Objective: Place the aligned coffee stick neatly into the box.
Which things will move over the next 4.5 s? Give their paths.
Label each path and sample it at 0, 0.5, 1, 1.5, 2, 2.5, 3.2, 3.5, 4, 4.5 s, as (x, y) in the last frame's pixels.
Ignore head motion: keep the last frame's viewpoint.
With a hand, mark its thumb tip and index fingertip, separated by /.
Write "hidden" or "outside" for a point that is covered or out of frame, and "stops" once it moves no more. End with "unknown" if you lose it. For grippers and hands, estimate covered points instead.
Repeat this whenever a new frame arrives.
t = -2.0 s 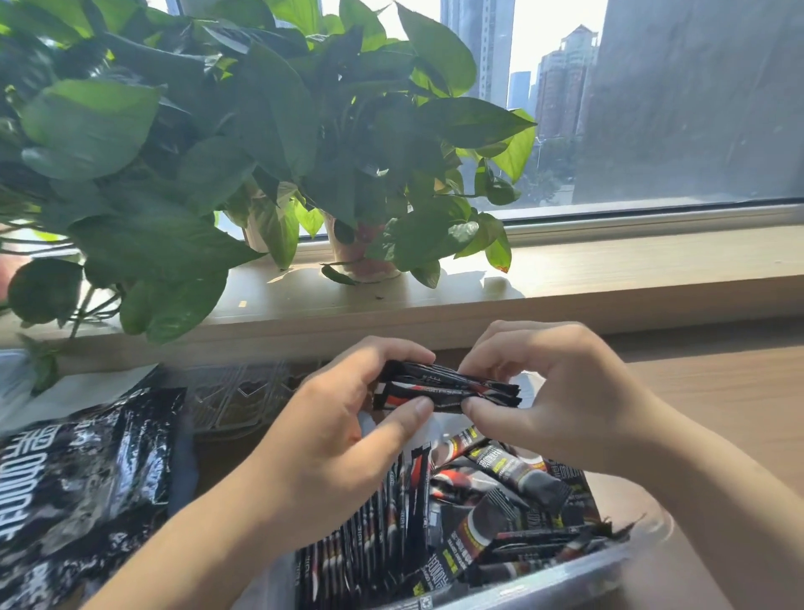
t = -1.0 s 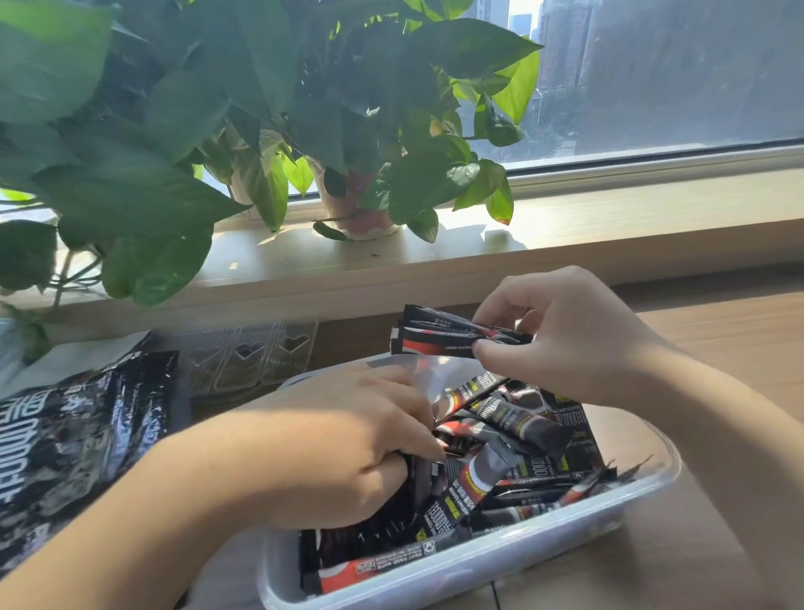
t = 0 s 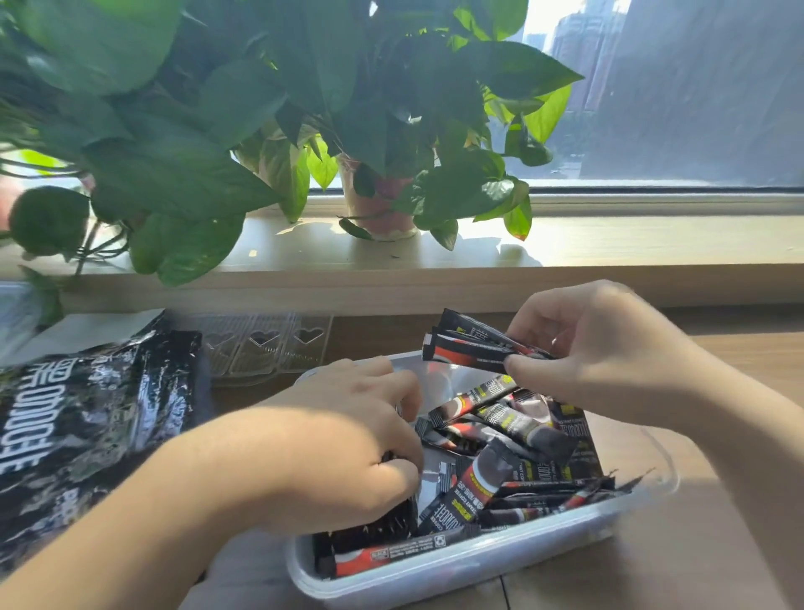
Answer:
bundle of black coffee sticks: (484, 346) (433, 416) (414, 423) (419, 448) hidden hidden hidden hidden hidden hidden
bundle of black coffee sticks: hidden hidden hidden hidden hidden (478, 453) (489, 459) (500, 462) (500, 439) (502, 451)
left hand: (412, 456)/(437, 457) (421, 457)/(422, 458) (374, 418)/(393, 435) (387, 428)/(438, 429) (387, 451)/(440, 452) (396, 451)/(434, 451) (395, 451)/(438, 453) (398, 452)/(437, 457) (401, 460)/(445, 445) (399, 458)/(452, 445)
right hand: (508, 365)/(514, 363) (436, 440)/(474, 433) (390, 450)/(433, 442) (414, 472)/(425, 440) (485, 410)/(461, 387) (461, 475)/(431, 432) (471, 510)/(455, 460) (494, 507)/(488, 469) (494, 465)/(460, 390) (495, 498)/(464, 438)

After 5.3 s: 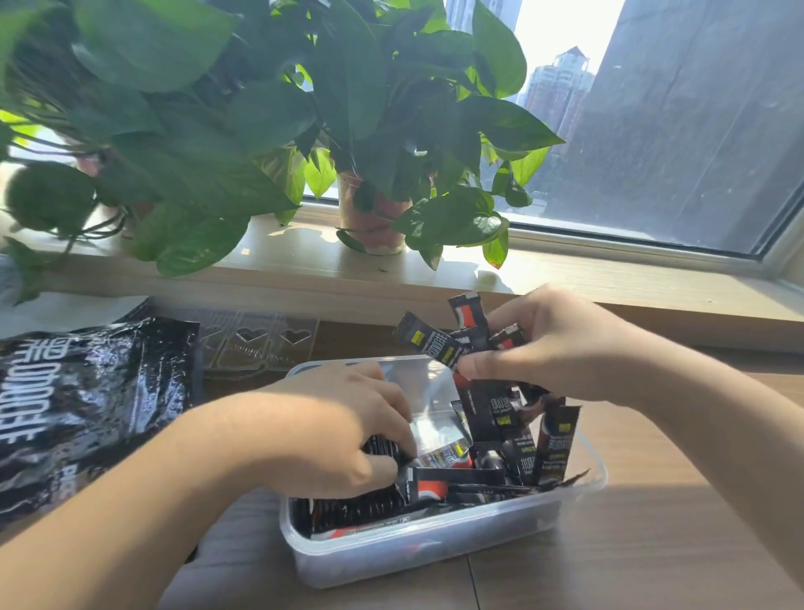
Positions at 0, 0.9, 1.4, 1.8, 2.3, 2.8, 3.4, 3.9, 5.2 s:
bundle of black coffee sticks: (477, 365) (467, 312) (469, 339) (473, 339) (465, 320) (462, 305) (452, 333) (444, 330) (458, 319)
left hand: (400, 457)/(430, 445) (421, 363)/(417, 379) (450, 331)/(447, 346) (473, 362)/(463, 363) (457, 349)/(444, 340) (428, 315)/(420, 321) (466, 345)/(433, 307) (453, 334)/(433, 297) (454, 326)/(459, 296)
right hand: (452, 359)/(452, 358) (476, 306)/(462, 300) (473, 326)/(461, 319) (476, 321)/(457, 314) (476, 305)/(453, 304) (504, 298)/(478, 283) (465, 324)/(427, 306) (463, 332)/(418, 305) (478, 311)/(454, 283)

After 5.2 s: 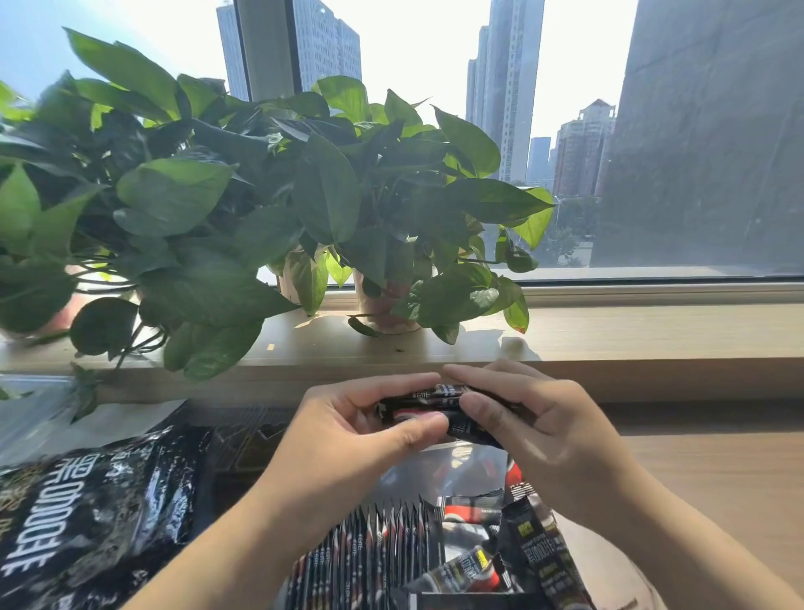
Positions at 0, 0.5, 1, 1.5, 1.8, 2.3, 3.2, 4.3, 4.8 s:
bundle of black coffee sticks: (445, 410) (443, 397) (429, 391) (431, 395) (429, 398) (431, 399) (434, 400) (451, 438) (459, 449)
left hand: (435, 421)/(443, 384) (424, 410)/(432, 377) (411, 388)/(421, 377) (408, 385)/(425, 371) (403, 387)/(420, 374) (431, 417)/(433, 382) (445, 439)/(438, 384) (454, 456)/(450, 406) (391, 421)/(381, 438)
right hand: (467, 398)/(443, 368) (462, 422)/(451, 373) (473, 410)/(451, 363) (482, 397)/(461, 368) (459, 440)/(450, 374) (461, 426)/(459, 380) (467, 421)/(455, 381) (468, 461)/(453, 439) (475, 467)/(460, 445)

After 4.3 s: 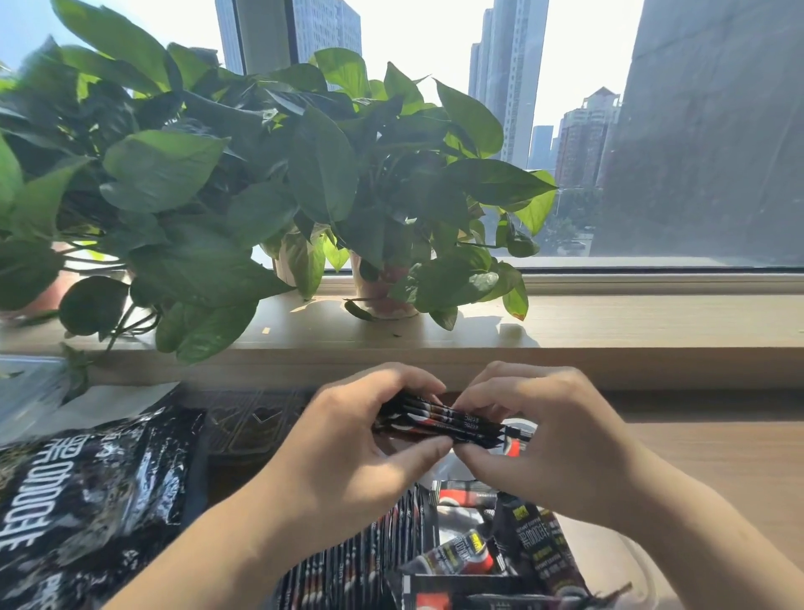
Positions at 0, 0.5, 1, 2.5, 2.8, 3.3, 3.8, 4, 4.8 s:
bundle of black coffee sticks: (447, 421) (455, 434) (449, 440) (456, 430) (455, 457) (436, 519) (425, 527) (415, 532) (463, 483)
left hand: (450, 439)/(447, 390) (386, 404)/(376, 420) outside/(458, 543) (388, 556)/(430, 539) (386, 555)/(424, 543) (390, 547)/(421, 547) (380, 500)/(411, 522) (369, 498)/(438, 502) (437, 577)/(430, 541)
right hand: (464, 445)/(449, 423) (471, 452)/(456, 429) (468, 462)/(454, 436) (483, 457)/(473, 444) (476, 485)/(490, 482) (461, 562)/(516, 550) (398, 551)/(449, 541) (396, 560)/(440, 536) (473, 512)/(508, 508)

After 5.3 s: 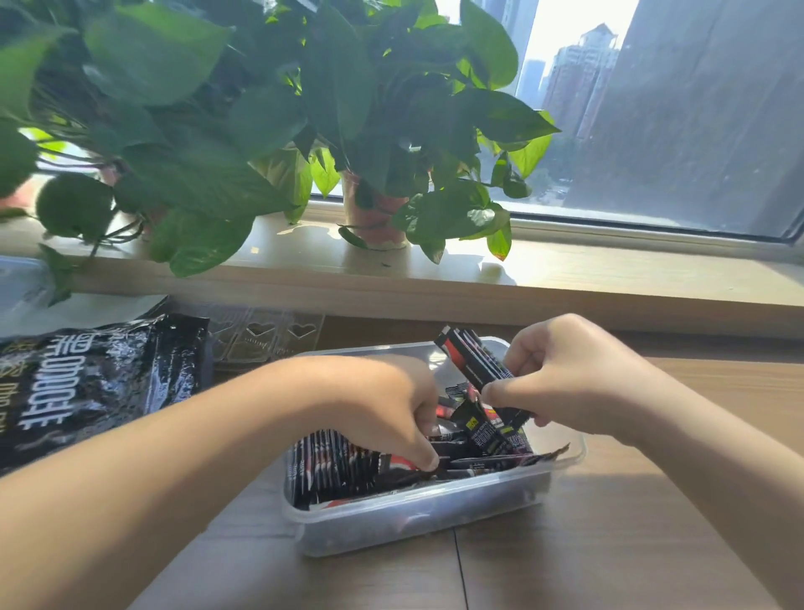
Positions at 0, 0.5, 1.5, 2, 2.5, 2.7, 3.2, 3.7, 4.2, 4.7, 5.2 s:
bundle of black coffee sticks: (482, 370) (485, 368) (478, 374) (476, 381) (430, 414) (425, 418) (418, 423) hidden hidden hidden hidden
black and red coffee stick: (417, 463) (365, 446) (340, 487) (330, 490) (330, 490) (330, 490) (330, 490) hidden hidden hidden hidden
bunch of black coffee sticks: hidden hidden hidden hidden hidden hidden hidden hidden (449, 427) (443, 425) (439, 413)
left hand: (441, 458)/(412, 438) (348, 444)/(368, 424) (395, 431)/(456, 438) (389, 432)/(422, 446) (395, 430)/(437, 436) (386, 427)/(432, 435) (380, 431)/(449, 425) (375, 445)/(451, 419) (384, 446)/(439, 439) stops
right hand: (483, 391)/(505, 394) (487, 389)/(505, 393) (479, 397)/(501, 400) (478, 402)/(502, 403) (426, 437)/(454, 428) (409, 441)/(445, 426) (403, 432)/(433, 434) (456, 414)/(441, 412) (436, 463)/(429, 425) (432, 456)/(457, 430) (441, 425)/(474, 422)

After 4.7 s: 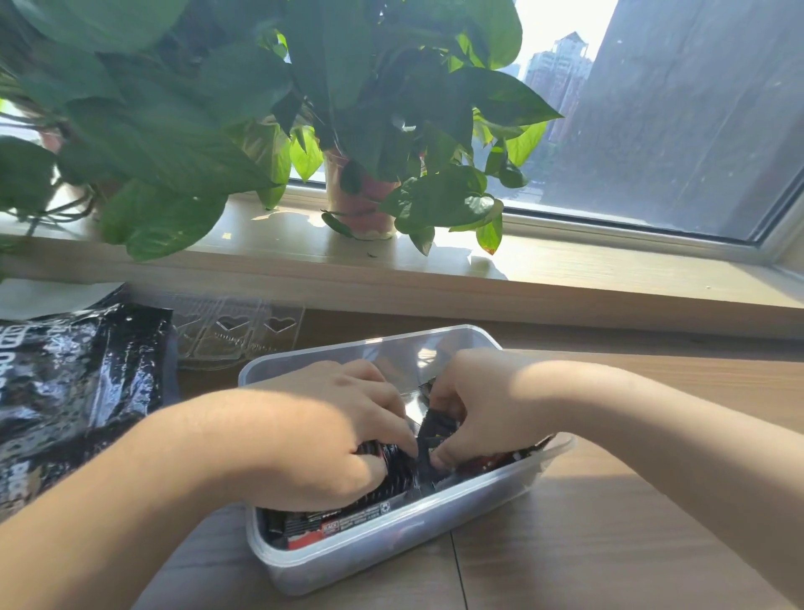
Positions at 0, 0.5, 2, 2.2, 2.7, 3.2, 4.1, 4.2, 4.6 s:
bunch of black coffee sticks: (440, 428) (435, 415) (486, 336) (486, 328) (453, 350) (443, 349) (445, 347) (443, 345) (456, 343)
black coffee stick: hidden hidden (397, 308) (413, 318) (403, 319) (383, 317) hidden hidden hidden
left hand: (378, 455)/(434, 440) (379, 459)/(435, 439) (396, 282)/(397, 259) (403, 307)/(392, 298) (419, 347)/(425, 305) (410, 336)/(413, 296) (397, 321)/(406, 318) (395, 317)/(404, 314) (429, 330)/(437, 319)
right hand: (429, 462)/(454, 433) (438, 428)/(473, 424) (466, 309)/(457, 317) (480, 304)/(458, 305) (436, 331)/(417, 332) (441, 324)/(426, 333) (439, 343)/(457, 332) (438, 343)/(459, 334) (426, 360)/(448, 333)

